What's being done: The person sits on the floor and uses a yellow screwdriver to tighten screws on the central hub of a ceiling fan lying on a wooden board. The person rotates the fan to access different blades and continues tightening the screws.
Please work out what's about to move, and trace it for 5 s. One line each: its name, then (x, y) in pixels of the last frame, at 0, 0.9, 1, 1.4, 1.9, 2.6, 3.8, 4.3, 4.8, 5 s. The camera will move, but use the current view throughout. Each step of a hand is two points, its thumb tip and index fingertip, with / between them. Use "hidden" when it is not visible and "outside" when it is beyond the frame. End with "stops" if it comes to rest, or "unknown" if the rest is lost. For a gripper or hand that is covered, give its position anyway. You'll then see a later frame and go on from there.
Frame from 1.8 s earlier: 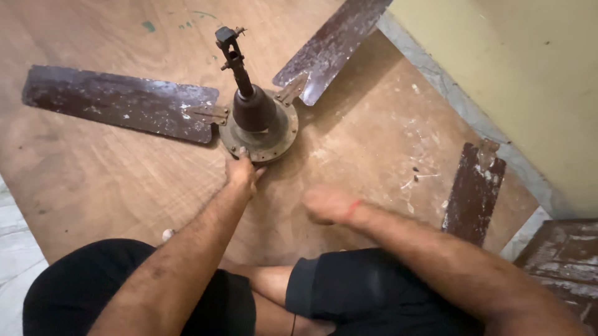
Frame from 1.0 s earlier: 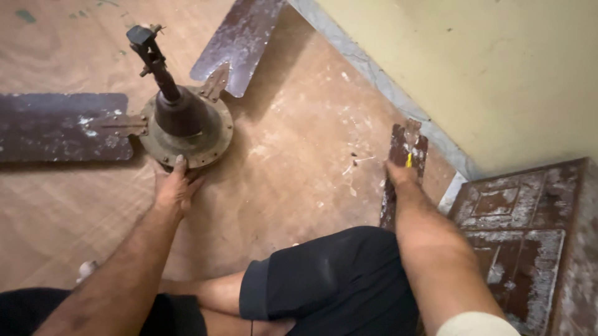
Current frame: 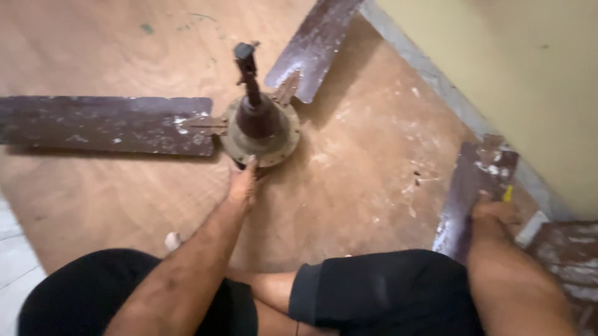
brown paint-flecked fan blade: (470, 205) (333, 197) (330, 199) (327, 204) (325, 204) (310, 215) (314, 211) (309, 213) stops
yellow screwdriver: (508, 192) (359, 161) (356, 163) (354, 175) (351, 178) (275, 184) (273, 181) (278, 172) (286, 173) (285, 172)
left hand: (255, 157)/(241, 147) (259, 158)/(238, 151) (260, 158)/(239, 151) (260, 157)/(238, 152) (258, 156)/(236, 149) (259, 158)/(231, 153) (274, 160)/(274, 164) (274, 159)/(280, 163) stops
right hand: (467, 194)/(509, 206) (345, 172)/(362, 179) (342, 175)/(361, 184) (340, 186)/(351, 196) (340, 188)/(343, 194) (281, 197)/(290, 173) (278, 197)/(286, 173) (278, 197)/(291, 166) (284, 206)/(302, 170) (282, 206)/(301, 169)

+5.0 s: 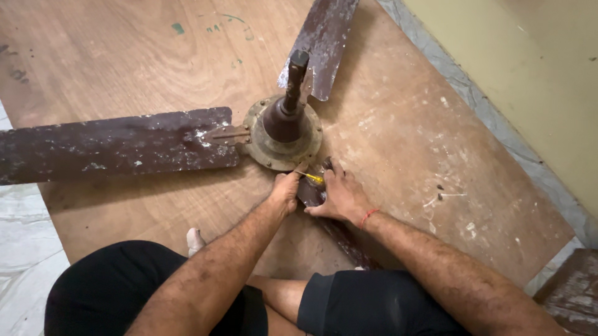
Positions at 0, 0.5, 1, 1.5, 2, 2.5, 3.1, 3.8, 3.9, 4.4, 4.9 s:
brown paint-flecked fan blade: (339, 225) (339, 226) (339, 227) (339, 228) (340, 226) (347, 216) (347, 216) (346, 215) (347, 213) (348, 214) (340, 219)
yellow screwdriver: (312, 177) (313, 179) (314, 180) (314, 181) (318, 175) (391, 161) (395, 177) stops
small dark screw: (439, 187) (439, 187) (439, 187) (439, 187) (439, 187) (439, 187) (439, 183) (439, 181) (440, 179) (423, 156) (320, 149)
right hand: (311, 214)/(330, 176) (311, 214)/(332, 177) (310, 215)/(331, 174) (309, 215)/(330, 176) (311, 207)/(334, 176) (392, 174)/(396, 176) (398, 167)/(413, 184) (436, 184)/(443, 186) (437, 185)/(441, 187) (420, 160)/(425, 160) (317, 150)/(316, 149)

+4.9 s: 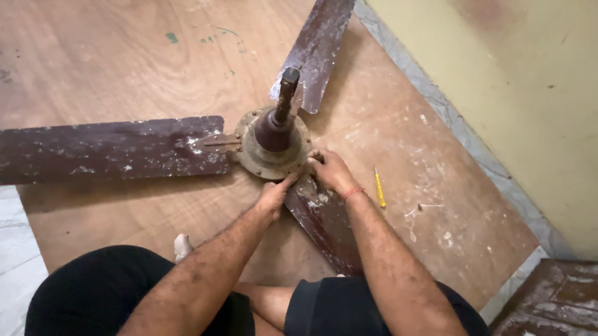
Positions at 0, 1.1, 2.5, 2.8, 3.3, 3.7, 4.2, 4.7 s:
small dark screw: (311, 158) (306, 163) (300, 165) (302, 165) (301, 171) (301, 171) (301, 171) hidden
small dark screw: (420, 207) (420, 207) (420, 207) (420, 207) (393, 189) (370, 173) (340, 152) (294, 170)
right hand: (307, 159)/(306, 158) (307, 165)/(303, 161) (299, 165)/(305, 155) (302, 163)/(310, 160) (412, 198)/(425, 194) (413, 199)/(417, 201) (338, 145)/(336, 148) (295, 171)/(291, 167)

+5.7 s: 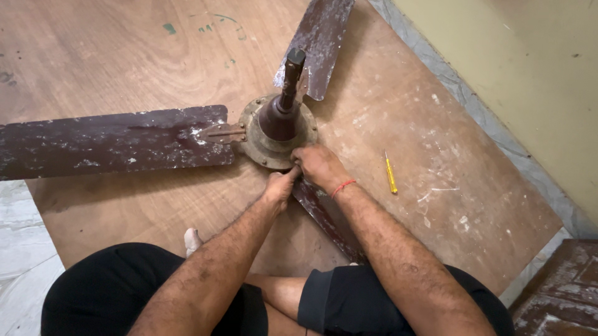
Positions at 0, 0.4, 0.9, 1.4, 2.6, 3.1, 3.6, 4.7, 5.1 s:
right hand: (299, 159)/(295, 160) (296, 162)/(300, 163) (293, 159)/(300, 157) (292, 158)/(301, 161) (290, 154)/(303, 158) (287, 159)/(299, 160) (294, 156)/(301, 160) (293, 154)/(299, 153) (304, 159)/(301, 155)

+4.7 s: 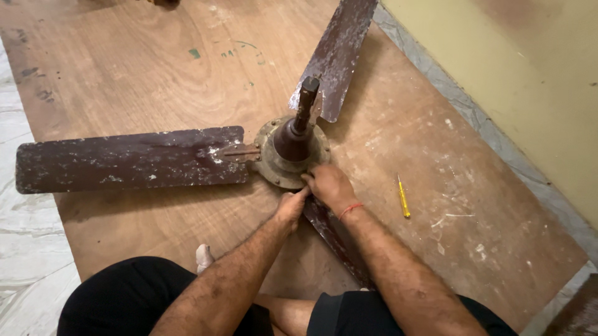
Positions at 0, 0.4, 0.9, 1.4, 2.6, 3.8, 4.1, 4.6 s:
left hand: (311, 184)/(316, 192) (315, 184)/(316, 194) (314, 184)/(316, 195) (315, 185)/(316, 193) (295, 178)/(305, 180) (302, 180)/(308, 188) stops
right hand: (305, 176)/(311, 175) (316, 181)/(313, 177) (313, 183)/(313, 178) (316, 180)/(314, 180) (310, 179)/(311, 176) (312, 175)/(315, 177) (310, 177)/(314, 182) (300, 180)/(318, 185)

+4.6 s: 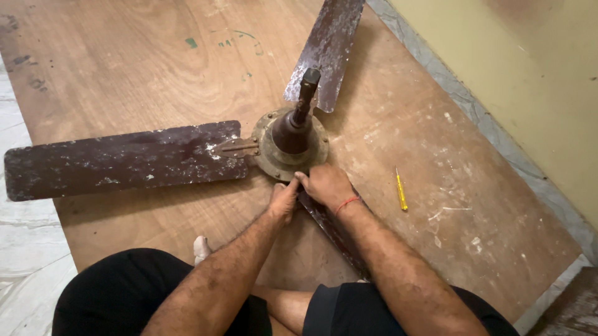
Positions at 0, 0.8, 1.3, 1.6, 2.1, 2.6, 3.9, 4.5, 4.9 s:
brown paint-flecked fan blade: (335, 232) (335, 232) (332, 231) (332, 227) (352, 224) (351, 223) (343, 228) stops
yellow screwdriver: (401, 190) (401, 190) (401, 190) (401, 190) (397, 178) (394, 168) (323, 171) stops
right hand: (297, 175)/(316, 179) (311, 172)/(315, 172) (306, 175)/(314, 173) (305, 173)/(312, 171) (377, 127)/(362, 142) (392, 173)/(396, 171) (341, 170)/(334, 167) (336, 174)/(324, 166) (341, 179)/(324, 166)

